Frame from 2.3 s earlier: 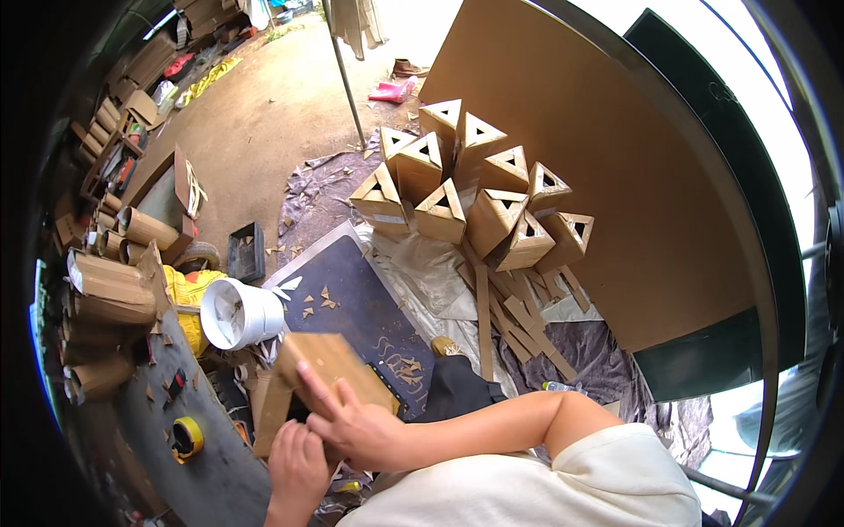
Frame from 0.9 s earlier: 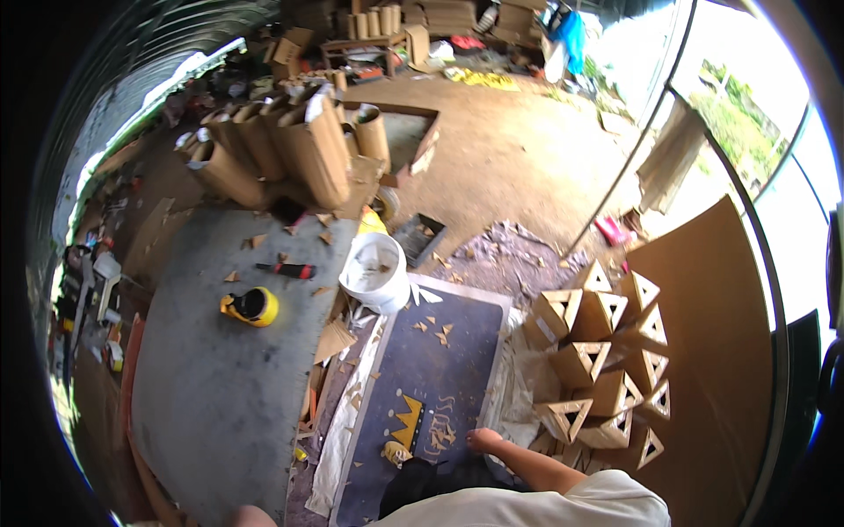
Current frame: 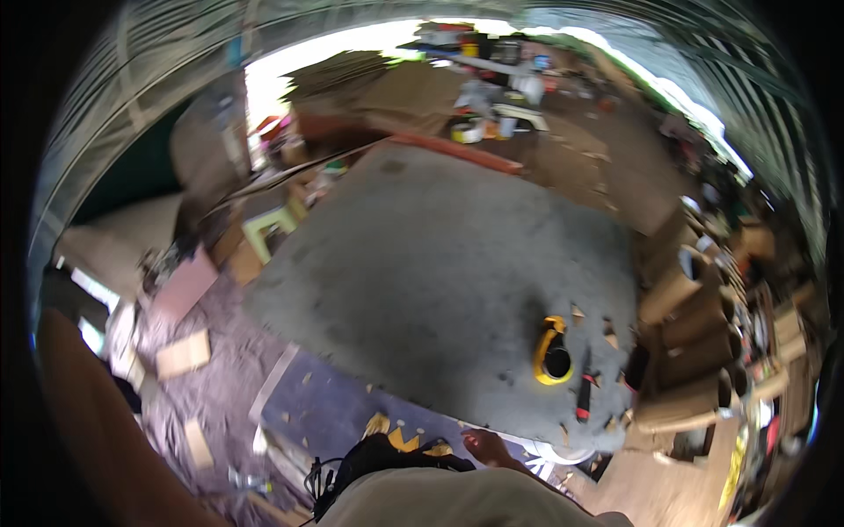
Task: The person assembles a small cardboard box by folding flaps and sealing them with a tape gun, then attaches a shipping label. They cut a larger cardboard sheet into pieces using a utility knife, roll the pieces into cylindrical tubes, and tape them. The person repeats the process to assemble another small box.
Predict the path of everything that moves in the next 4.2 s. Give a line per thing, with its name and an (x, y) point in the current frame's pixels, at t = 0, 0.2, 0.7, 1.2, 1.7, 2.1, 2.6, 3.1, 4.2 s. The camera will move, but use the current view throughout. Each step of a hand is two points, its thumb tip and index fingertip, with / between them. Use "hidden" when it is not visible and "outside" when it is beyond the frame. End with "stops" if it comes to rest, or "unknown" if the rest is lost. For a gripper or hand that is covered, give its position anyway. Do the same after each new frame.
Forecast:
large creased cardboard sheet: (310, 169) (310, 169) (310, 169) (232, 146) (238, 134) (293, 205) (407, 274) (460, 286) (415, 315)
cardboard tube with paper label: hidden hidden hidden hidden hidden (669, 285) (669, 285) (669, 285) (551, 243)
left hand: (305, 349)/(331, 315) (187, 412)/(181, 379) (84, 310)/(75, 281) (218, 343)/(214, 334) (217, 253)/(205, 217) (284, 286)/(299, 271) (334, 344)/(355, 333) (400, 379)/(416, 371) (444, 370)/(436, 348)
right hand: (462, 440)/(458, 434) (396, 423)/(393, 417) (288, 301)/(286, 294) (282, 186)/(283, 180) (289, 171)/(288, 164) (369, 379)/(366, 352) (492, 398)/(506, 382) (562, 368)/(569, 368) (555, 238)/(553, 232)

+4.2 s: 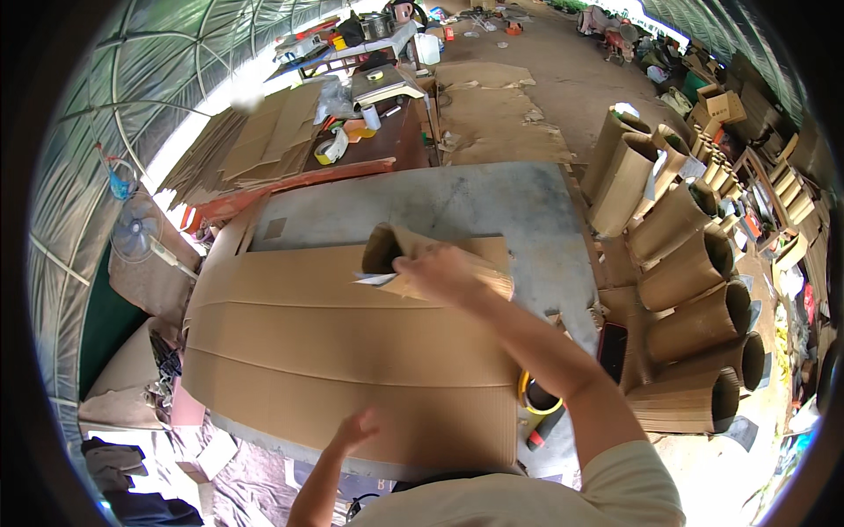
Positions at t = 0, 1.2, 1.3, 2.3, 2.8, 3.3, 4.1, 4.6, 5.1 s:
red and black utility knife: (545, 427) (545, 427) (545, 427) (545, 427) (545, 427) (493, 402) (416, 358) (388, 349) (364, 263)
left hand: (381, 429)/(372, 405) (368, 251)/(359, 243) (368, 249)/(360, 241) (365, 335)/(351, 319) (375, 341)/(364, 322) (380, 342)/(371, 321) (381, 259)/(375, 246) (384, 252)/(375, 250) (381, 247)/(379, 252)
right hand: (422, 272)/(417, 265) (489, 258)/(504, 259) (487, 260)/(503, 262) (500, 261)/(514, 260) (514, 380)/(528, 371) (554, 446)/(585, 432) (425, 378)/(431, 360) (390, 359)/(399, 342) (367, 285)/(373, 261)

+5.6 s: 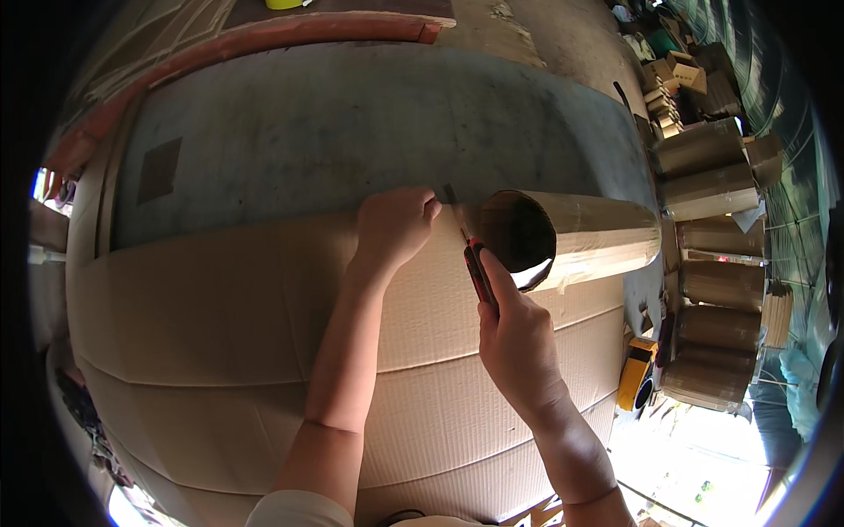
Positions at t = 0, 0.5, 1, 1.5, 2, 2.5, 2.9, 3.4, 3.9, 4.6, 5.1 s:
large creased cardboard sheet: (369, 366) (371, 366) (373, 364) (376, 362) (359, 371) (351, 380) (350, 376) (347, 379) (348, 386) (346, 402) (347, 404)
red and black utility knife: (476, 263) (470, 250) (464, 239) (478, 287) (482, 294) (488, 362) (487, 406) (484, 392) (482, 422) (485, 485) (484, 514)
left hand: (434, 203)/(423, 210) (434, 199)/(425, 210) (436, 197)/(421, 211) (440, 195)/(422, 207) (447, 208)/(419, 228) (445, 206)/(416, 225) (448, 201)/(413, 214) (395, 211)/(338, 220) (396, 215)/(333, 214) (395, 211)/(324, 220) (390, 209)/(322, 218)
right hand: (485, 304)/(488, 255) (482, 287)/(483, 242) (481, 288)/(481, 247) (491, 330)/(492, 283) (496, 333)/(493, 295) (503, 393)/(499, 353) (502, 434)/(497, 400) (498, 420)/(497, 387) (496, 446)/(490, 416) (500, 504)/(492, 476) outside/(494, 514)

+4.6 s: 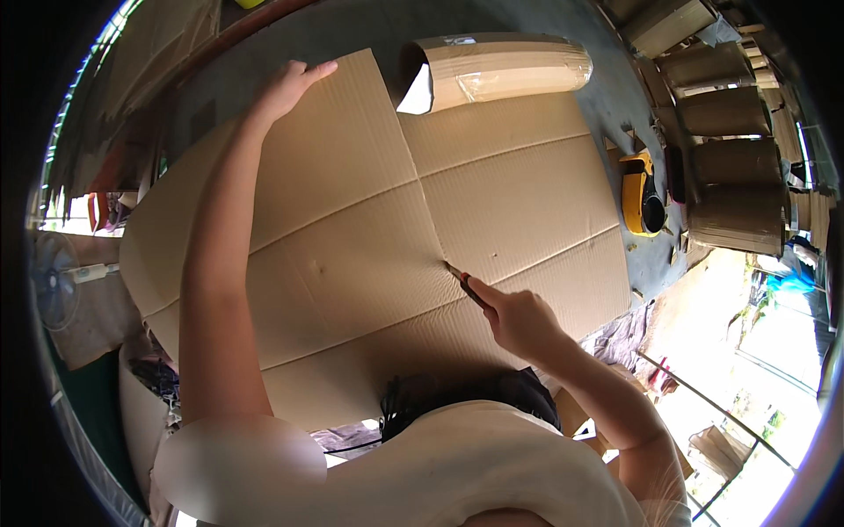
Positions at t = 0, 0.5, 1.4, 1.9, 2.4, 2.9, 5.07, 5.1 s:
large creased cardboard sheet: (363, 250) (363, 252) (322, 265) (288, 258) (273, 255) (252, 248) (249, 313) (249, 313)
red and black utility knife: (468, 286) (478, 331) (490, 380) (495, 394) (484, 382) (479, 395) (634, 264) (634, 264)
left hand: (334, 65)/(304, 91) (326, 62)/(301, 88) (301, 41)/(281, 57) (290, 36)/(266, 52) (273, 9)/(240, 34) (251, 16)/(219, 43) (505, 379)/(530, 340) (505, 375)/(531, 333)
right hand: (490, 315)/(474, 276) (504, 373)/(490, 333) (507, 417)/(494, 379) (507, 431)/(501, 395) (497, 414)/(491, 381) (485, 428)/(483, 400) (566, 280)/(562, 255) (569, 277)/(563, 253)

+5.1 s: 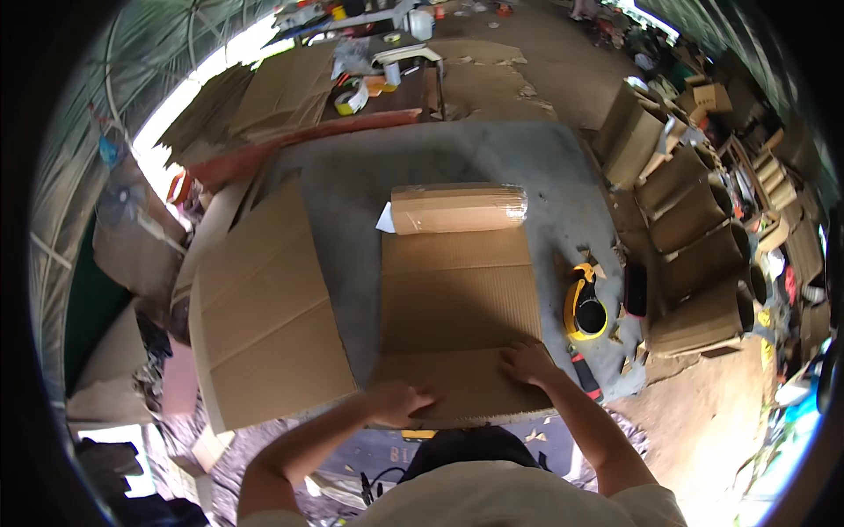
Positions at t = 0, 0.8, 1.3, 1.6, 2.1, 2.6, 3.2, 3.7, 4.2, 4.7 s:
large creased cardboard sheet: (266, 316) (266, 316) (266, 316) (266, 316) (266, 316) (266, 316) (266, 316) (260, 325) (350, 322) (376, 298)
three-panel cardboard piece: (462, 323) (460, 308) (462, 269) (502, 259) (493, 189) (445, 141) (467, 134) (474, 136) stops
cardboard tube with paper label: (458, 209) (461, 256) (474, 305) (498, 267) (488, 185) (438, 133) stops
left hand: (412, 417)/(445, 392) (417, 370)/(412, 344) (416, 347)/(418, 334) (439, 260)/(436, 244) (484, 241)/(459, 198) (419, 174)/(404, 141) (410, 224)/(396, 192) (334, 349)/(310, 332) (409, 436)/(404, 386) (415, 414)/(424, 377)
right hand: (501, 368)/(503, 350) (497, 230)/(502, 228) (514, 229)/(519, 211) (557, 262)/(554, 253) (503, 208)/(512, 191) (460, 131)/(462, 124) (492, 153)/(507, 153) (458, 331)/(455, 330) (490, 333)/(490, 329) (569, 326)/(578, 312)

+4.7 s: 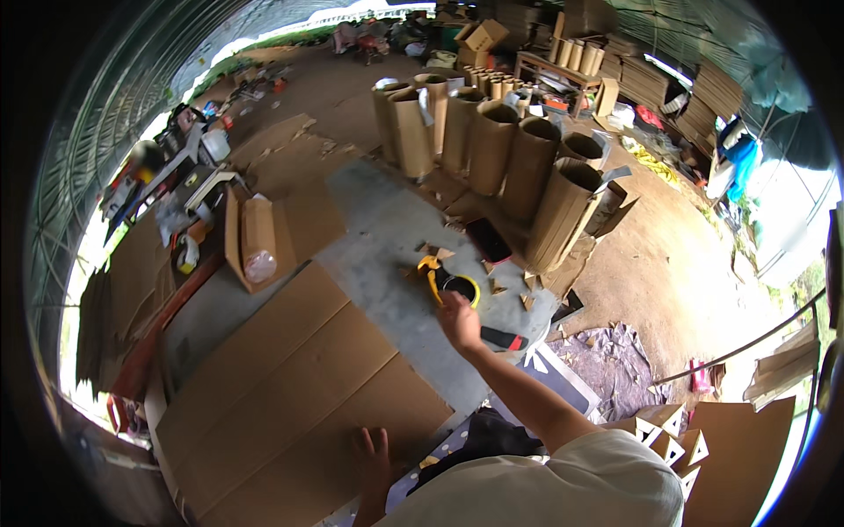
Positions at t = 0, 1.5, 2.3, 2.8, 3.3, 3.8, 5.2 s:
large creased cardboard sheet: (303, 402) (276, 427) stops
cardboard tube with paper label: (562, 217) (327, 372) (357, 259) (342, 253) (329, 254) (329, 257) (333, 260)
cardboard tube with paper label: (530, 169) (530, 169) (530, 169) (519, 156) (373, 194) (364, 212) (413, 154)
left hand: (401, 464)/(379, 432) (334, 414)/(302, 393) (343, 281)/(326, 281) (333, 252)/(318, 257) (328, 254)/(310, 258) (333, 256)/(311, 264) (330, 267)/(311, 269)
right hand: (441, 311)/(440, 296) (329, 412)/(322, 397) (376, 249)/(380, 238) (505, 139)/(510, 136) (390, 196)/(386, 189) (371, 228)/(371, 217) (403, 146)/(397, 141)

